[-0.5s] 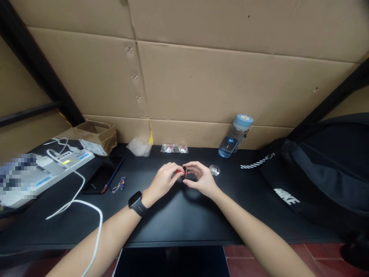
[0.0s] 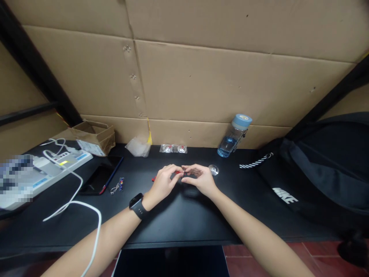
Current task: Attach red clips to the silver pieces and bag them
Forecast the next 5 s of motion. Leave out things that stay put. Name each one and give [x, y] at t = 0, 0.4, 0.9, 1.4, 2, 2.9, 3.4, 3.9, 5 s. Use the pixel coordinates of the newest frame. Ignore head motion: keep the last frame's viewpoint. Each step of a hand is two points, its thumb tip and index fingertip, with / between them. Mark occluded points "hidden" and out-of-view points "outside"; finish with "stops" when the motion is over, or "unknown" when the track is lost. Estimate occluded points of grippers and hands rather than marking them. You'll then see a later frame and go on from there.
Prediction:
left hand: [182, 173]/[183, 175] [182, 172]/[182, 174] [183, 173]/[183, 175] [184, 175]/[184, 175] [184, 185]/[185, 174] stops
right hand: [182, 182]/[186, 173] [187, 174]/[182, 170] [185, 175]/[184, 175] [185, 175]/[185, 178] [186, 179]/[186, 181] [186, 175]/[184, 174] [186, 174]/[182, 174] [186, 175]/[184, 175] [186, 176]/[185, 176]

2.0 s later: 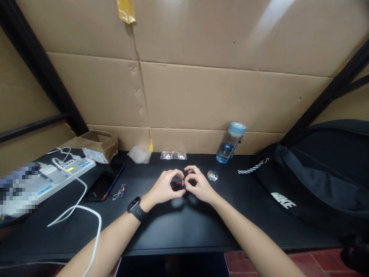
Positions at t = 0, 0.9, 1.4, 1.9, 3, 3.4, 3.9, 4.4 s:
right hand: [186, 184]/[186, 186] [186, 180]/[184, 180] [185, 180]/[182, 180] [186, 180]/[184, 180] [185, 181]/[185, 182] [186, 182]/[185, 183] [186, 181]/[186, 182] [186, 179]/[183, 179]

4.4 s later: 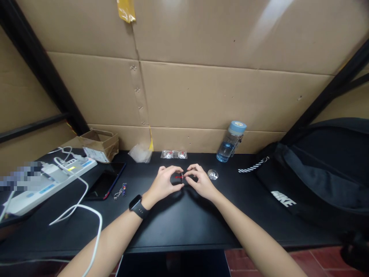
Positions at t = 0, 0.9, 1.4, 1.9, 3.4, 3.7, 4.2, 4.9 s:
round silver disc: [182, 178] [185, 180] [181, 177] [186, 177] [190, 177] hidden hidden hidden
round silver disc: hidden hidden hidden hidden [196, 169] [188, 172] [185, 176] [185, 175]
small red clip: [180, 178] [183, 179] [186, 177] [189, 177] [192, 174] hidden hidden hidden
small red clip: hidden hidden hidden hidden [172, 168] [182, 174] [183, 176] [182, 178]
left hand: [183, 184]/[183, 172] [182, 186]/[185, 176] [182, 183]/[183, 172] [179, 182]/[181, 172] [169, 169]/[168, 171] [180, 174]/[182, 175] [182, 175]/[182, 176] [182, 176]/[182, 178]
right hand: [187, 178]/[184, 178] [186, 181]/[186, 182] [190, 178]/[190, 179] [191, 177]/[192, 178] [197, 177]/[196, 162] [188, 182]/[190, 165] [186, 185]/[187, 168] [185, 185]/[188, 169]

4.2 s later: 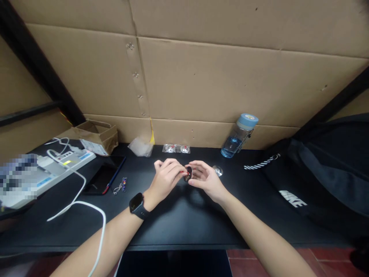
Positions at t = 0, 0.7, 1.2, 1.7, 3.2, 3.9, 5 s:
round silver disc: [189, 173] [188, 172] [188, 173] [186, 175] [185, 183] stops
small red clip: [186, 172] [185, 175] [185, 173] [186, 174] [184, 182] stops
left hand: [185, 172]/[185, 173] [186, 173]/[185, 175] [185, 172]/[185, 174] [185, 173]/[186, 171] [187, 180]/[185, 182] [183, 172]/[182, 171] [148, 151]/[146, 138]
right hand: [190, 183]/[191, 164] [189, 183]/[191, 165] [188, 181]/[193, 176] [190, 176]/[188, 178] [197, 172]/[197, 172] [199, 171]/[201, 173] [200, 173]/[200, 174]

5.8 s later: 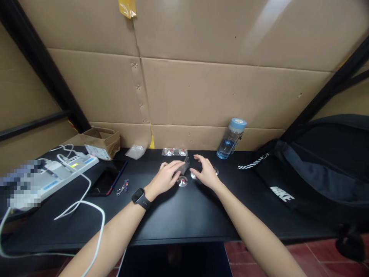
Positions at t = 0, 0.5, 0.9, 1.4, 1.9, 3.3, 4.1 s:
small clear plastic bag: [184, 165] [184, 164] [188, 161] [190, 159] [189, 162] [181, 165] [181, 165]
spare clear plastic bag: [182, 166] [182, 166] [184, 161] [176, 160] [178, 165] [139, 150] [137, 150]
left hand: [179, 171]/[186, 164] [180, 173]/[185, 160] [178, 168]/[179, 157] [173, 165]/[174, 159] [179, 166]/[179, 154] [148, 154]/[144, 146] [186, 180]/[186, 179]
right hand: [192, 169]/[193, 158] [191, 165]/[191, 153] [194, 163]/[195, 161] [198, 159]/[198, 160] [196, 162]/[196, 162] [199, 172]/[197, 167] [197, 173]/[196, 174]

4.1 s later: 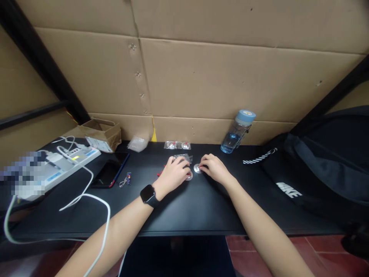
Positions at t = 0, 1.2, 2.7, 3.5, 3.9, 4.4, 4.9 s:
round silver disc: [198, 168] [195, 165] [206, 167] [199, 167] [193, 167] [192, 167] [191, 164]
round silver disc: [189, 175] [188, 160] [203, 166] [197, 167] [192, 168] [191, 167] [190, 164]
left hand: [189, 175]/[189, 173] [184, 158]/[184, 158] [190, 181]/[194, 172] [192, 185]/[196, 175] stops
right hand: [200, 168]/[199, 169] [193, 162]/[192, 161] [205, 172]/[202, 167] [197, 171]/[197, 168] [198, 170]/[198, 170] [195, 170]/[199, 169] [194, 165]/[198, 165]

